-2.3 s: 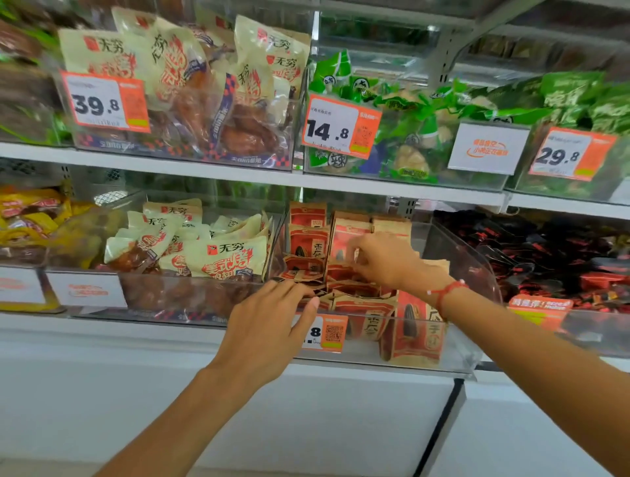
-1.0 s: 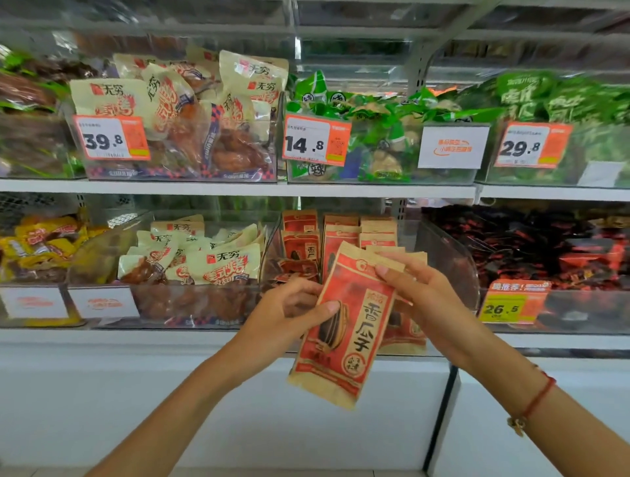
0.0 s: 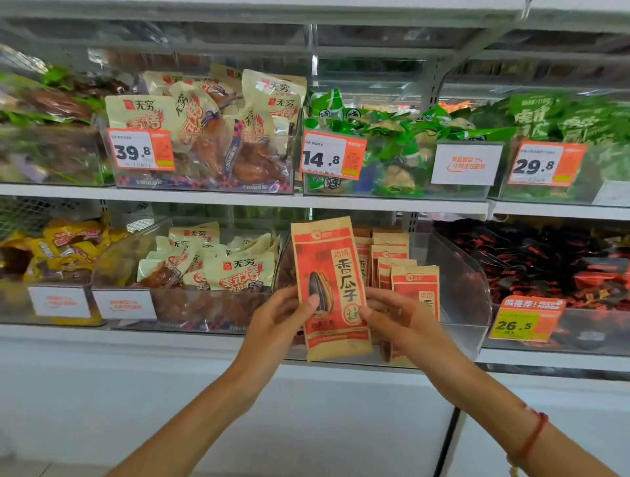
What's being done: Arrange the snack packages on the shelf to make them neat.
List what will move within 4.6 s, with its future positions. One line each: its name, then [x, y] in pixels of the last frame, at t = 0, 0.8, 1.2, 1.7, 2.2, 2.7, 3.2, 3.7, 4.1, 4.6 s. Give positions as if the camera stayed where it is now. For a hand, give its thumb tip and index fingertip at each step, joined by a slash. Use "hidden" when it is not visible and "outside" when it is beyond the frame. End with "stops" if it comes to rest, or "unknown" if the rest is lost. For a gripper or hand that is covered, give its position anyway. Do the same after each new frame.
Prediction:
red and tan sunflower seed packet: [331, 289] [331, 350] [343, 357] [322, 304] [335, 297] [324, 300] [330, 292] [351, 343] [319, 286] [333, 285]
left hand: [318, 298]/[321, 289] [354, 334]/[352, 321] [364, 351]/[355, 330] [325, 290]/[330, 288] [337, 288]/[326, 281] [325, 295]/[324, 293] [324, 288]/[340, 293] [356, 335]/[358, 305] [318, 280]/[323, 275] [320, 289]/[309, 265]
right hand: [359, 308]/[352, 287] [348, 328]/[339, 320] [358, 310]/[344, 309] [340, 333]/[327, 292] [360, 292]/[350, 278] [326, 356]/[340, 283] [333, 339]/[329, 309] [373, 291]/[358, 290] [340, 321]/[333, 297] [363, 307]/[353, 293]

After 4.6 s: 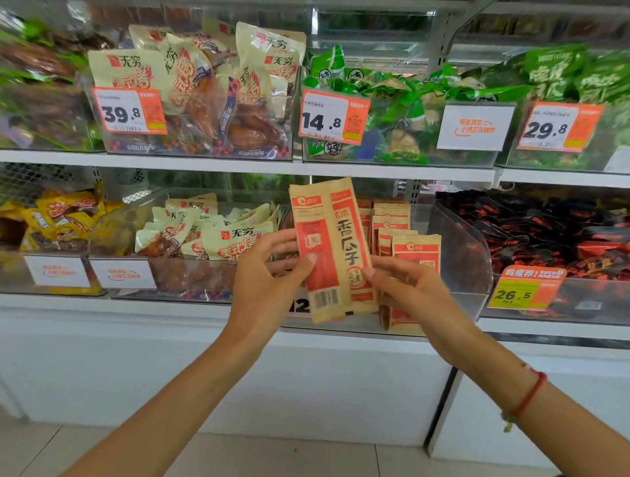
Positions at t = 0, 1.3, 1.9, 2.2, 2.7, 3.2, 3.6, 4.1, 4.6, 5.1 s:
red and tan sunflower seed packet: [333, 250] [354, 271] [348, 264] [364, 190] [340, 223] [347, 248] [341, 256] [341, 256] [341, 256] hidden
red and tan sunflower seed packet: [364, 224] [364, 224] [364, 224] [364, 224] [364, 224] [364, 224] [364, 224] [339, 229] [332, 216] [335, 211]
left hand: [320, 253]/[309, 228] [336, 265]/[339, 238] [353, 266]/[355, 240] [313, 249]/[315, 232] [313, 263]/[323, 269] [317, 286]/[319, 269] [313, 261]/[314, 264] [315, 266]/[314, 267] [314, 263]/[312, 254] [334, 248]/[322, 209]
right hand: [363, 271]/[353, 258] [374, 269]/[366, 256] [396, 241]/[384, 223] [417, 160]/[417, 153] [344, 199]/[339, 196] [354, 235]/[348, 236] [352, 241]/[346, 245] [350, 228]/[351, 203] [361, 204]/[353, 195] [395, 191]/[394, 164]

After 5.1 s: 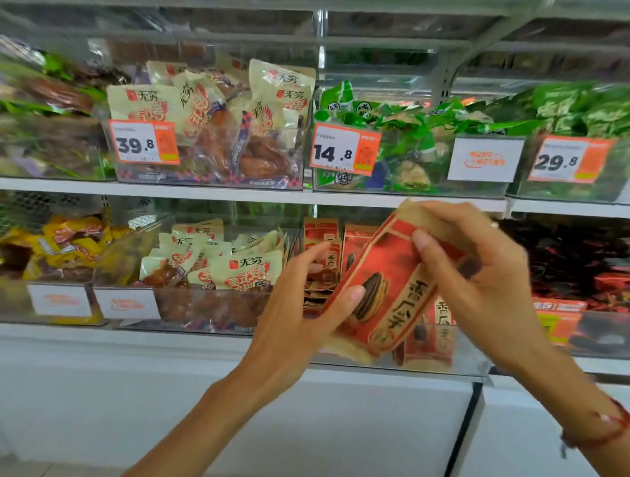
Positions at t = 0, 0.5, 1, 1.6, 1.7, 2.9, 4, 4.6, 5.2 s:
left hand: [355, 289]/[338, 245] [376, 336]/[378, 318] [353, 300]/[352, 285] [329, 297]/[335, 285] [327, 296]/[329, 279] [382, 331]/[376, 317] [351, 303]/[352, 288] [355, 281]/[367, 277] [382, 327]/[378, 307]
right hand: [418, 231]/[417, 204] [386, 294]/[386, 279] [380, 296]/[378, 287] [372, 328]/[370, 295] [369, 330]/[371, 293] [381, 302]/[368, 291] [386, 293]/[380, 280] [356, 341]/[365, 279] [383, 294]/[373, 277]

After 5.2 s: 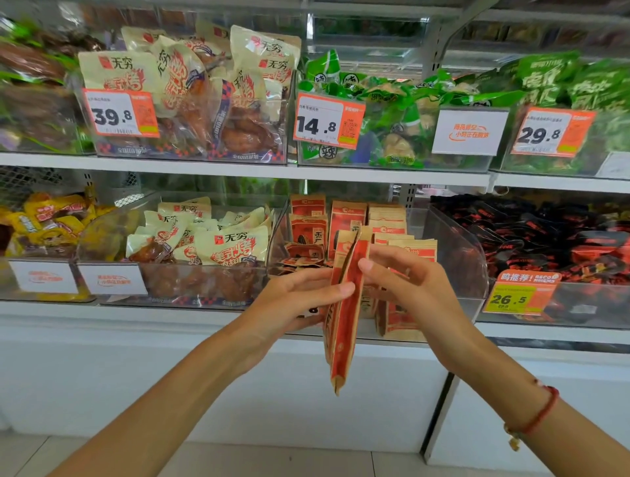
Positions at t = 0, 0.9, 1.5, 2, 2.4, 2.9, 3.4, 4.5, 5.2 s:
red and tan sunflower seed packet: [345, 307] [312, 259] [331, 268] [339, 251] [319, 262] [340, 252] [331, 209] [327, 240] [338, 249]
red and tan sunflower seed packet: [346, 221] [346, 221] [346, 221] [346, 221] [346, 221] [346, 221] [346, 221] [346, 221] [333, 226]
left hand: [356, 291]/[356, 276] [330, 253]/[302, 243] [322, 271]/[295, 247] [316, 241]/[332, 249] [301, 248]/[312, 242] [334, 270]/[329, 241] [320, 256]/[319, 240] [319, 266]/[313, 275] [323, 272]/[313, 276]
right hand: [360, 261]/[351, 246] [311, 308]/[328, 260] [353, 284]/[344, 265] [349, 284]/[345, 245] [312, 301]/[331, 239] [362, 266]/[364, 247] [378, 228]/[371, 215] [349, 248]/[339, 245] [348, 226]/[343, 222]

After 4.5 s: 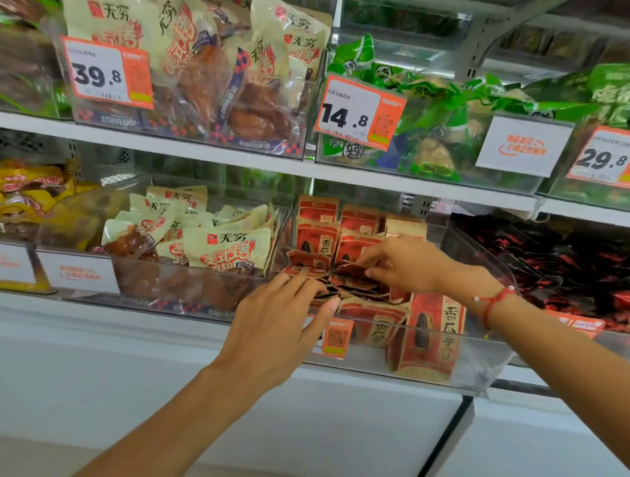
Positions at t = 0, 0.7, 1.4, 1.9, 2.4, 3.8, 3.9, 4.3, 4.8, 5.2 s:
red and tan sunflower seed packet: [358, 268] [373, 282] stops
red and tan sunflower seed packet: [359, 228] [353, 242] [425, 231] [556, 335] [401, 372] [372, 429] [379, 467] [389, 442] [332, 312] [371, 326]
left hand: [334, 292]/[323, 298] [340, 299]/[322, 299] [330, 276]/[323, 257] [393, 305]/[380, 263] [353, 336]/[352, 322] [350, 337]/[343, 311] [362, 360]/[356, 323] [370, 356]/[362, 319] [298, 267]/[302, 263] [330, 280]/[336, 273]
right hand: [365, 268]/[353, 262] [365, 240]/[358, 235] [473, 198]/[462, 189] [508, 224]/[512, 208] [410, 290]/[404, 280] [353, 334]/[346, 313] [369, 309]/[354, 296] [369, 312]/[355, 293] [339, 340]/[334, 308] [376, 302]/[364, 277]

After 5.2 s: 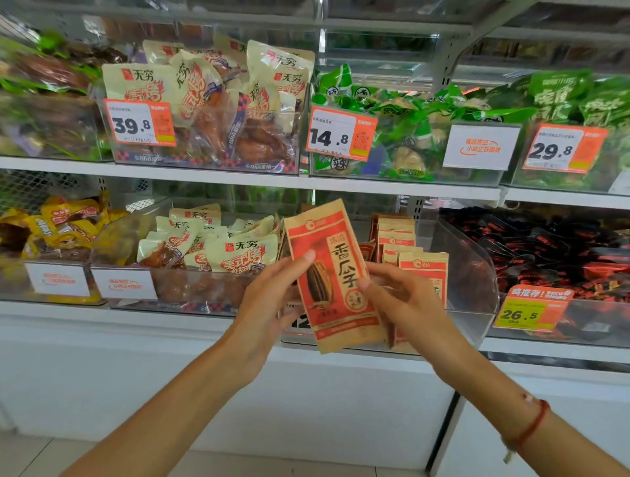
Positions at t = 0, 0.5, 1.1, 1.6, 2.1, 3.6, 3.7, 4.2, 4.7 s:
red and tan sunflower seed packet: [334, 276] [329, 269] [332, 275] [353, 309] [311, 270] [328, 272] [340, 276] [357, 270] [412, 220]
left hand: [319, 262]/[327, 260] [325, 278]/[324, 260] [340, 277]/[344, 275] [363, 316]/[350, 284] [324, 270]/[316, 258] [315, 268]/[323, 252] [322, 272]/[326, 249] [339, 283]/[340, 251] [317, 268]/[313, 238]
right hand: [357, 278]/[349, 261] [321, 324]/[353, 238] [331, 322]/[331, 272] [367, 266]/[347, 262] [320, 308]/[331, 269] [344, 281]/[360, 236] [363, 271]/[359, 250] [374, 269]/[404, 212] [432, 217]/[442, 200]

